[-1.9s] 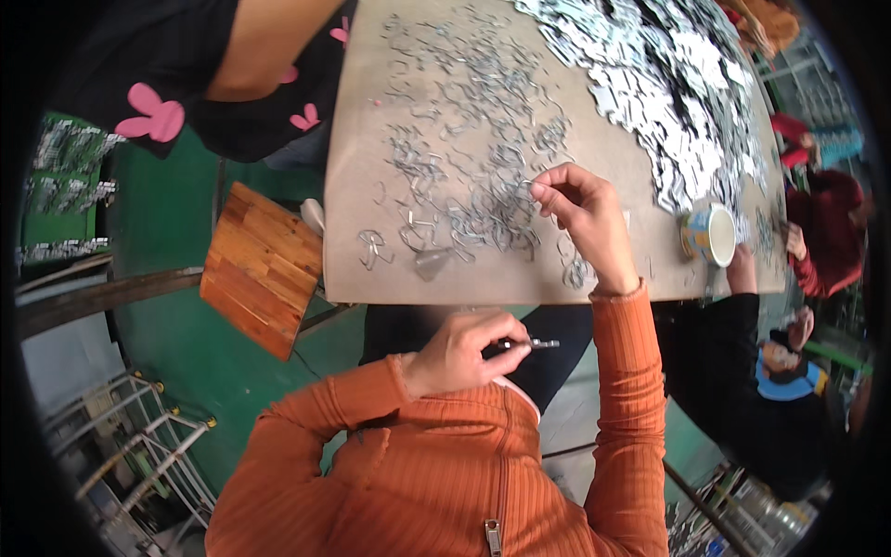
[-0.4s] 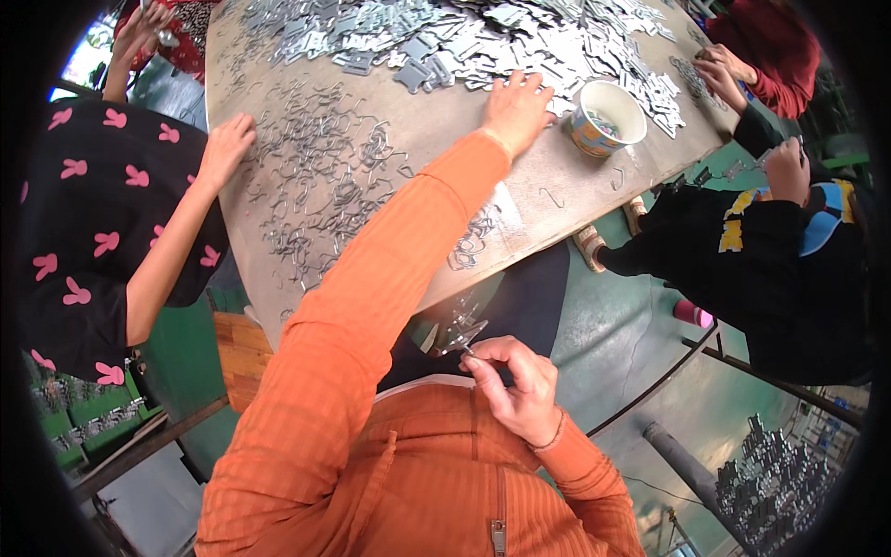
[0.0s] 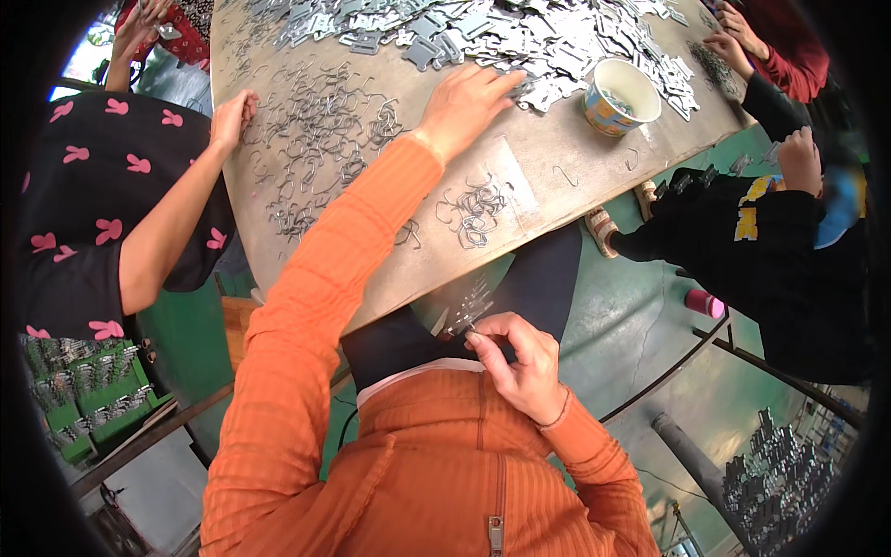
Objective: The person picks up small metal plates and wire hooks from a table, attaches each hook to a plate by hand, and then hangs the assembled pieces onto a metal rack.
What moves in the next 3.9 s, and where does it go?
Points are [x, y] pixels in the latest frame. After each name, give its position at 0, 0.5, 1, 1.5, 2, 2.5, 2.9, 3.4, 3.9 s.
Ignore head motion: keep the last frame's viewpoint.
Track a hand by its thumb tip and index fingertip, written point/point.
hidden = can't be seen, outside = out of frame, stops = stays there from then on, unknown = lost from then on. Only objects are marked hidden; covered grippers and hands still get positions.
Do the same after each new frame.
long chain of metal plates and hooks: [466, 309] [441, 319] [440, 323] [439, 327] [443, 321] [449, 330] [452, 325] [443, 317] [458, 326]
slotted metal plate: hidden [431, 231] [444, 299] hidden hidden hidden hidden hidden hidden
left hand: [510, 100]/[520, 77] [435, 243]/[431, 215] [442, 313]/[440, 289] [444, 329]/[445, 317] [445, 325]/[444, 314] [455, 335]/[452, 324] [448, 333]/[447, 321] [442, 322]/[444, 310] [461, 334]/[460, 323]
right hand: [475, 336]/[482, 334] [462, 330]/[470, 329] [465, 328]/[469, 325] [418, 224]/[422, 217] [305, 198]/[311, 186] [298, 193]/[302, 183] [330, 162]/[327, 156] [397, 197]/[398, 184] [295, 213]/[302, 200]

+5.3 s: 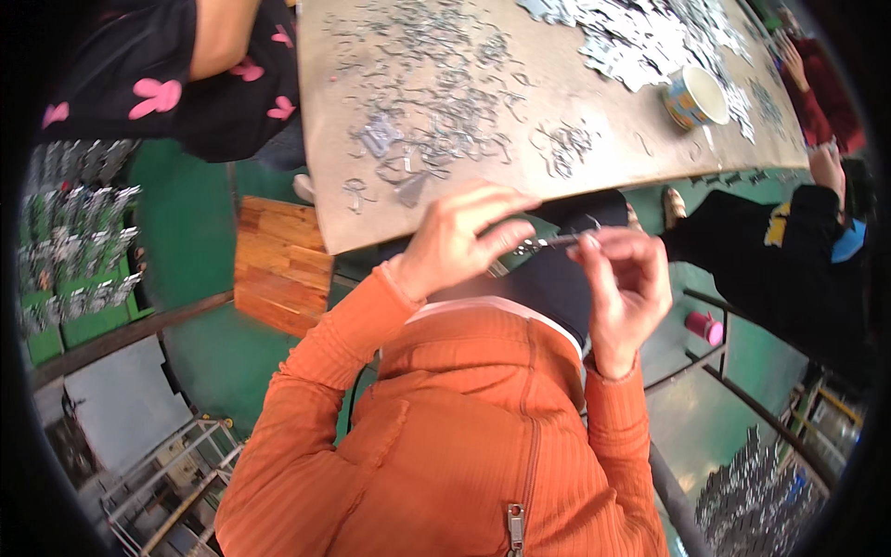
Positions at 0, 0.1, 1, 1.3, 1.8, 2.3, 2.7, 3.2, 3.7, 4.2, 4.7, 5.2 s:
long chain of metal plates and hooks: [543, 245] [547, 246] [519, 241] [515, 242] [513, 238] [511, 236] [510, 239] [531, 222] [551, 222] [561, 218] [560, 215] [533, 228]
slotted metal plate: [380, 135] [380, 135] [388, 106] [509, 182] [538, 214] hidden hidden hidden hidden hidden hidden hidden
slotted metal plate: hidden hidden hidden hidden hidden hidden hidden hidden hidden hidden [560, 120] [537, 173]
bent wire hook: hidden hidden hidden hidden hidden hidden [396, 114] [543, 208] [572, 207] hidden hidden hidden
left hand: [525, 230]/[530, 203] [444, 172]/[436, 151] [380, 108]/[378, 93] [501, 190]/[495, 162] [524, 220]/[522, 208] [514, 242]/[510, 231] [513, 245]/[510, 234] [518, 231]/[516, 221] [542, 235]/[549, 220] [603, 66]/[588, 46] [557, 117]/[559, 108] [549, 183]/[562, 173]
right hand: [585, 243]/[605, 249] [584, 250]/[603, 259] [547, 252]/[563, 256] [533, 252]/[549, 256] [537, 246]/[546, 249] [413, 124]/[410, 117] [396, 116]/[402, 108] [555, 207]/[573, 203] [577, 221]/[600, 228] [575, 247]/[596, 261] [572, 238]/[588, 248] [549, 244]/[571, 252]

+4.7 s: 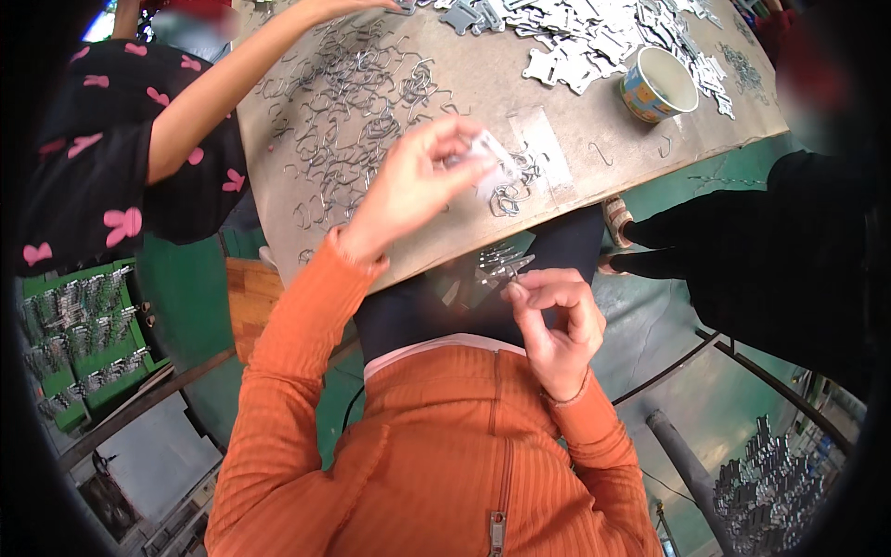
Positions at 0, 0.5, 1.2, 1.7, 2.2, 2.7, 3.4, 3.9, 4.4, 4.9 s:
long chain of metal plates and hooks: [501, 267] [475, 285] [480, 293] [487, 306] [485, 281] [504, 273] [619, 346] outside outside outside
slotted metal plate: [493, 157] [465, 233] hidden hidden hidden hidden hidden hidden hidden hidden
bent wire hook: hidden hidden hidden [405, 130] [477, 198] [516, 255] [705, 356] hidden hidden hidden
left hand: [487, 156]/[493, 142] [477, 245]/[495, 226] [491, 302]/[490, 288] [485, 314]/[482, 301] [473, 294]/[475, 278] [494, 279]/[507, 261] [546, 358]/[586, 301] [560, 215]/[576, 198] [533, 201]/[562, 184] [523, 186]/[537, 189]
right hand: [519, 289]/[534, 301] [494, 298]/[516, 307] [501, 170]/[506, 171] [409, 127]/[411, 120] [476, 188]/[496, 154] [529, 275]/[557, 265] [681, 389]/[729, 380] unknown

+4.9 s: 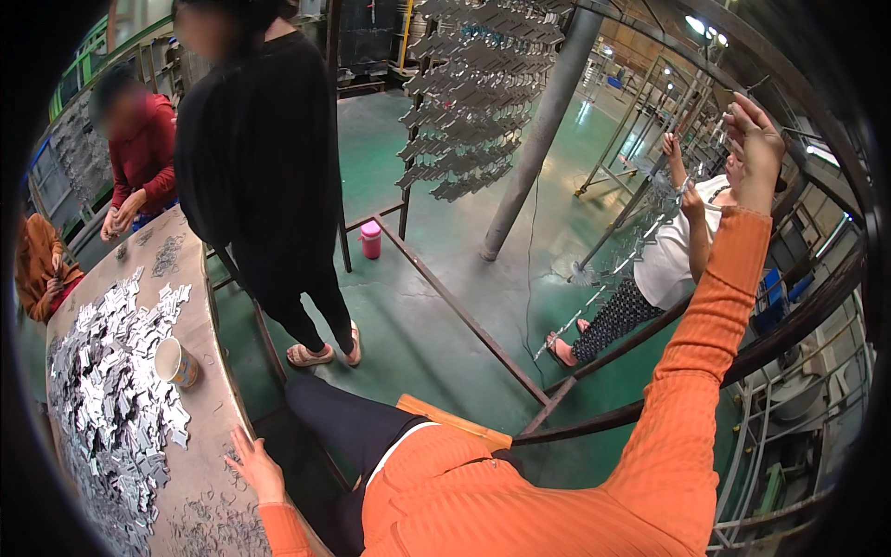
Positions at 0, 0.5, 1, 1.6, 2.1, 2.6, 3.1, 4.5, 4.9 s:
long chain of metal plates and hooks: [636, 251] [659, 235] [665, 223] hidden hidden hidden hidden hidden hidden
short chain of metal plates and hooks: hidden hidden hidden [583, 315] [578, 312] [583, 312] [587, 317] [222, 417] [188, 477]
slotted metal plate: hidden hidden hidden hidden hidden hidden hidden [188, 432] [170, 489]
right hand: [733, 100]/[733, 91] [766, 96]/[766, 89] [765, 85]/[767, 82] [594, 313]/[598, 302] [586, 303]/[588, 301] [596, 305]/[601, 304] [606, 309]/[610, 307] [220, 400]/[214, 403] [192, 469]/[185, 469]

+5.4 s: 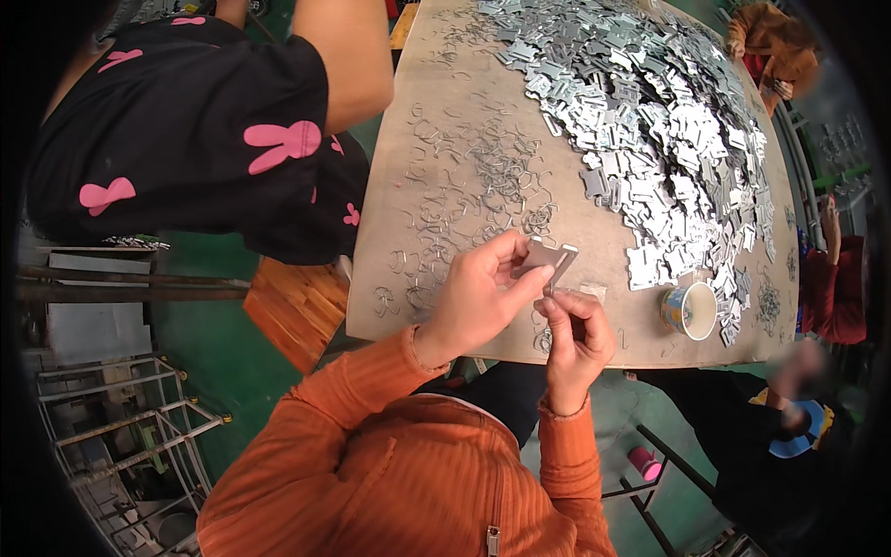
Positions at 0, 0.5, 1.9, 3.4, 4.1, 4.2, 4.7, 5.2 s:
short chain of metal plates and hooks: [548, 294] [422, 263] [510, 322] [568, 338] [521, 336] [513, 336] [469, 332] [448, 304]
slotted metal plate: hidden hidden hidden [591, 294] [514, 284] [522, 301] hidden hidden
bent wire hook: hidden hidden hidden hidden hidden hidden [463, 191] [485, 185]
left hand: [545, 274]/[543, 264] [414, 277]/[409, 265] [497, 325]/[508, 308] [586, 312]/[588, 291] [515, 299]/[511, 274] [512, 309]/[511, 285] [461, 338]/[463, 320] [438, 313]/[444, 297]
right hand: [548, 301]/[554, 298] [484, 222]/[487, 220] [528, 323]/[546, 320] [574, 346]/[586, 350] [523, 317]/[530, 328] [521, 317]/[529, 326] [472, 193]/[471, 187] [486, 194]/[499, 188]

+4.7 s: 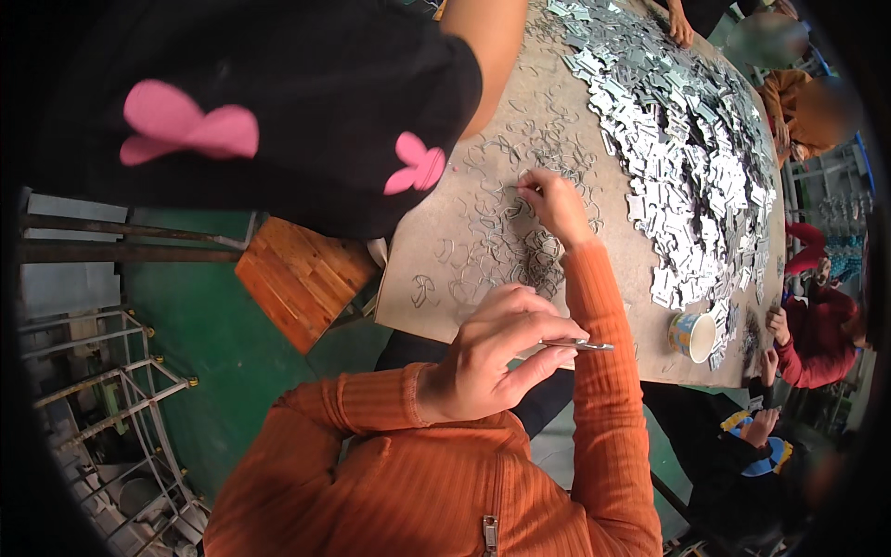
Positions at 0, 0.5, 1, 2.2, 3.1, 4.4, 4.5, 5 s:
short chain of metal plates and hooks: [574, 345] [555, 316] [634, 340] [665, 349] hidden [719, 366] [734, 385] [695, 474]
slotted metal plate: hidden hidden hidden [700, 291] [667, 305] hidden hidden hidden
bent wire hook: [517, 188] [590, 202] [658, 332] [691, 343] hidden hidden hidden hidden
bent wire hook: hidden hidden hidden hidden hidden [751, 367] [757, 388] [725, 496]
left hand: [560, 349]/[572, 334] [539, 323]/[553, 309] [608, 340]/[626, 325] [700, 287]/[707, 260] [605, 292]/[689, 252] [692, 358]/[710, 346] [704, 369]/[723, 356] [654, 281]/[652, 253]
right hand: [525, 192]/[525, 186] [589, 211]/[602, 208] [652, 349]/[673, 354] [679, 358]/[697, 353] [552, 207]/[555, 203] [753, 383]/[770, 368] [761, 402]/[779, 395] [716, 497]/[737, 509]

